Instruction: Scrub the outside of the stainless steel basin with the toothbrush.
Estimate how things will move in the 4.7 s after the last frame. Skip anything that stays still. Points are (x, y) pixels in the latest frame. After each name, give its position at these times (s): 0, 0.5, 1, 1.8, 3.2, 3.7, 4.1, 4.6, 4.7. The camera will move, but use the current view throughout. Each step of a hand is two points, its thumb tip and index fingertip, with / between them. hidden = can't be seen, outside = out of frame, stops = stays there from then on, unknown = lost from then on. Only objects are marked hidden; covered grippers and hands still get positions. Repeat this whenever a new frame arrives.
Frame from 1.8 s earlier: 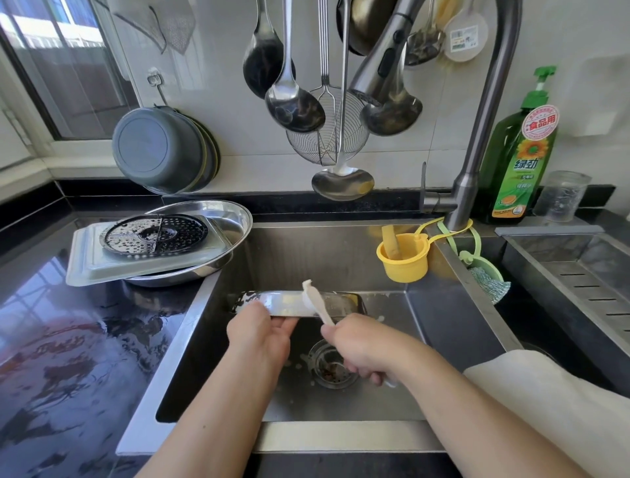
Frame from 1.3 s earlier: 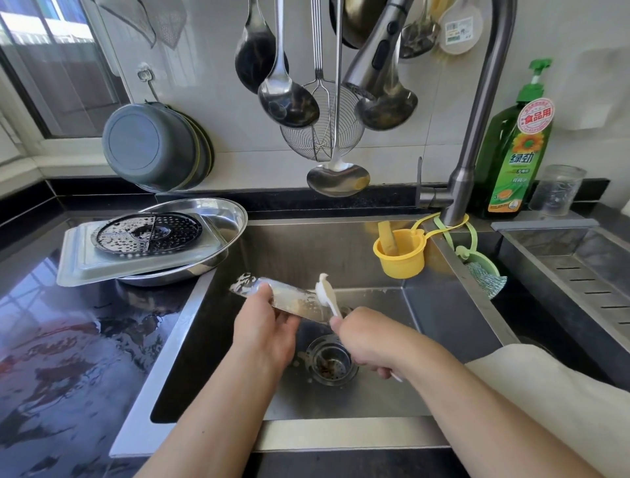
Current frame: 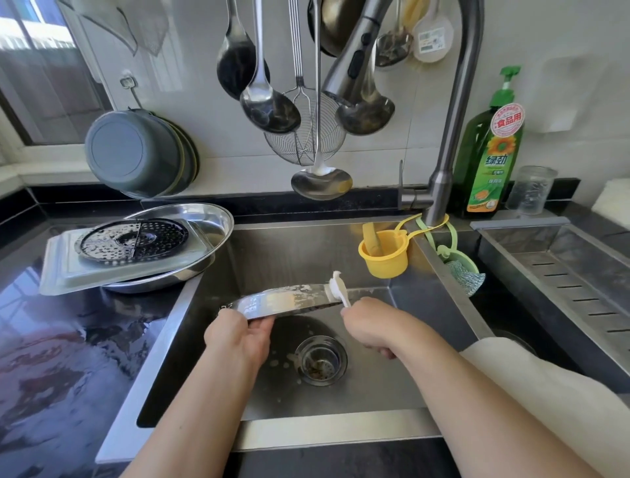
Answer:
stainless steel basin: (283, 301) (282, 305) (282, 303) (274, 299) (279, 306) (285, 305) (296, 294) (246, 342) (240, 360)
white toothbrush: (343, 295) (338, 300) (299, 307) (298, 316) (302, 318) (356, 318) (391, 264) (365, 316) (340, 346)
left hand: (235, 306)/(248, 303) (239, 309)/(246, 301) (252, 293)/(261, 292) (260, 294)/(257, 286) (242, 298)/(240, 295) (239, 303)/(237, 300) (240, 319)/(241, 299) (134, 374)/(166, 349) (119, 390)/(160, 366)
right hand: (354, 314)/(356, 322) (356, 327)/(354, 339) (308, 324)/(317, 341) (310, 333)/(320, 346) (318, 341)/(321, 346) (372, 351)/(371, 359) (392, 288)/(394, 290) (392, 323)/(355, 293) (370, 356)/(323, 325)

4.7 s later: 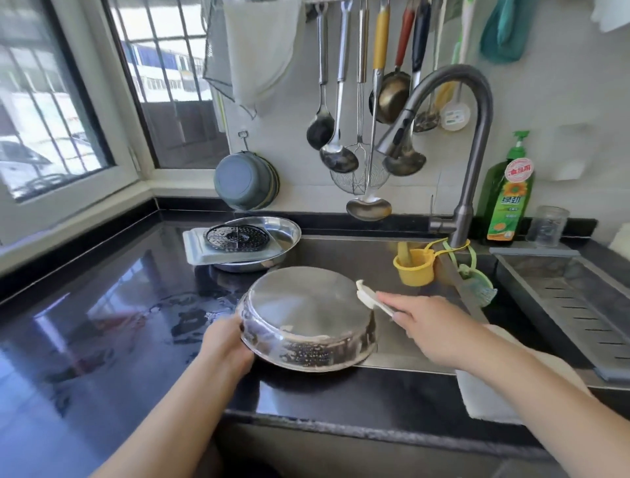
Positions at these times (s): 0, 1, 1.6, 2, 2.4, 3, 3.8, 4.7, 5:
stainless steel basin: (308, 316) (292, 330) (289, 330) (283, 332) stops
white toothbrush: (376, 301) (281, 351) (242, 333) (236, 330) (225, 336) (240, 292) (249, 278) (281, 268) (248, 293)
left hand: (239, 320)/(260, 312) (240, 320)/(239, 303) (220, 340)/(235, 307) (219, 350)/(245, 314) stops
right hand: (393, 307)/(367, 289) (303, 345)/(272, 338) (263, 324)/(233, 322) (259, 322)/(230, 322) (248, 332)/(219, 330) (256, 286)/(235, 286) (263, 275)/(243, 273) (292, 266)/(275, 263) (262, 284)/(243, 282)

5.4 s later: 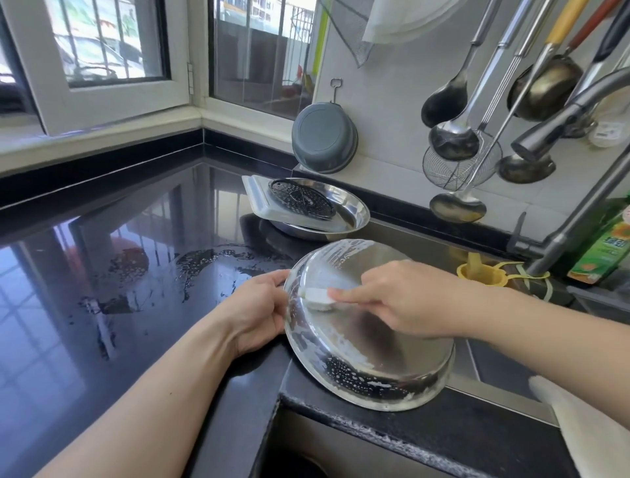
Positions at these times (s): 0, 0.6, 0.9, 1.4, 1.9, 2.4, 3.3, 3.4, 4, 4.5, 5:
white toothbrush: (326, 298) (339, 285) (341, 284) (360, 245) (363, 322) (350, 317) (364, 327) (366, 311) (328, 320) (341, 351) (419, 376)
left hand: (289, 319)/(319, 285) (290, 319)/(322, 287) (288, 317)/(318, 288) (290, 316)/(320, 283) (291, 315)/(321, 282) (288, 316)/(319, 283) (283, 317)/(312, 284) (284, 317)/(313, 285) (284, 317)/(310, 283) (283, 318)/(310, 281) (295, 297)/(315, 281)
right hand: (356, 289)/(321, 283) (364, 280)/(333, 273) (363, 283)/(335, 276) (379, 245)/(353, 235) (401, 329)/(360, 317) (382, 321)/(347, 311) (392, 324)/(359, 312) (389, 313)/(358, 301) (356, 317)/(321, 305) (382, 362)/(342, 342) (451, 406)/(419, 369)

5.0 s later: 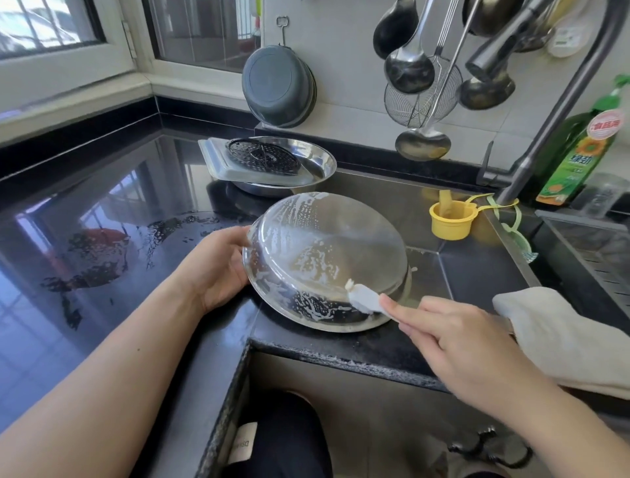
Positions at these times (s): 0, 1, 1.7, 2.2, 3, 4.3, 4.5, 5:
white toothbrush: (374, 304) (386, 284) (409, 271) (377, 274) (403, 258) (356, 246) (327, 266) (354, 231)
left hand: (257, 251)/(278, 234) (268, 243)/(274, 244) (271, 245)/(279, 244) (273, 245)/(284, 241) stops
right hand: (403, 325)/(375, 297) (408, 298)/(379, 271) (430, 282)/(405, 261) (400, 280)/(375, 262) (427, 264)/(399, 248) (380, 249)/(351, 233) (354, 268)/(324, 255) (381, 234)/(353, 217)

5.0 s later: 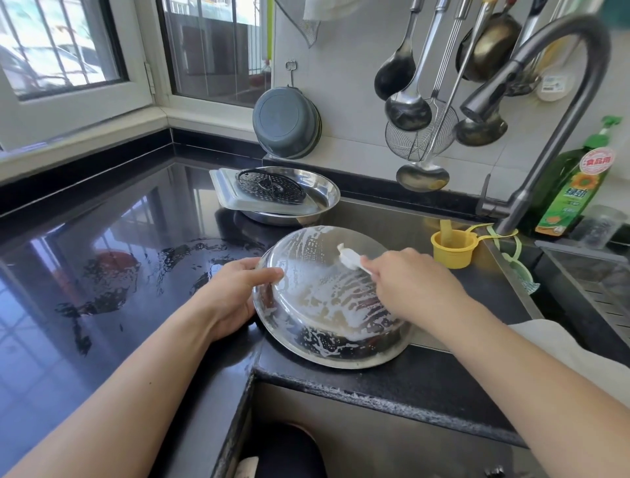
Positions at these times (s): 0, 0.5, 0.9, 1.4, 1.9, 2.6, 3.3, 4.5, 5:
stainless steel basin: (332, 296) (332, 297) (320, 309) (329, 312) stops
white toothbrush: (357, 261) (333, 275) (341, 281) (334, 258) (331, 240) (337, 237) (352, 240) (359, 254) (359, 262)
left hand: (281, 277)/(289, 274) (280, 280)/(288, 276) (258, 276)/(253, 288) (269, 281)/(266, 268) (267, 284)/(265, 271) (268, 284)/(261, 269) (270, 280)/(267, 253) (275, 282)/(274, 260) (276, 281)/(275, 258)
right hand: (383, 266)/(356, 247) (358, 277)/(330, 266) (362, 282)/(334, 270) (353, 256)/(329, 252) (352, 239)/(335, 237) (361, 238)/(347, 237) (368, 240)/(351, 237) (376, 253)/(358, 250) (383, 264)/(361, 258)

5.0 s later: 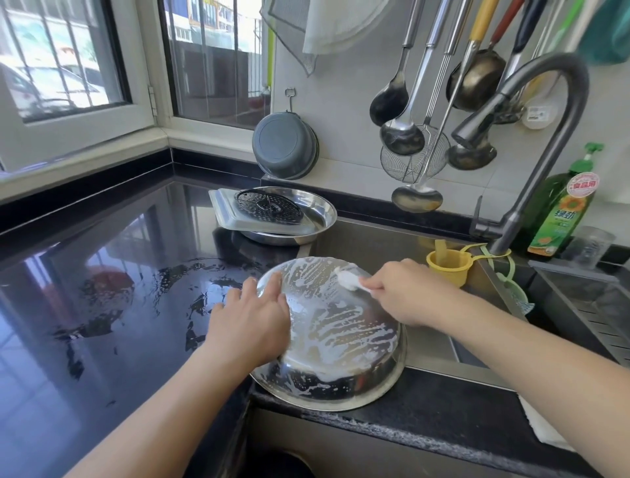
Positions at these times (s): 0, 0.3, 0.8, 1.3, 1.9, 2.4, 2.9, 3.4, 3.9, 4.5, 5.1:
white toothbrush: (356, 283) (369, 268) (345, 261) (378, 274) (397, 300) (396, 309) (403, 305) (400, 306) (398, 297) (396, 293) (371, 297)
right hand: (380, 285)/(358, 279) (391, 268)/(370, 260) (359, 257)/(349, 255) (394, 269)/(378, 266) (419, 300)/(393, 288) (418, 312)/(391, 300) (423, 310)/(396, 295) (423, 305)/(394, 290) (418, 297)/(392, 286) (418, 294)/(391, 284) (396, 300)/(369, 291)

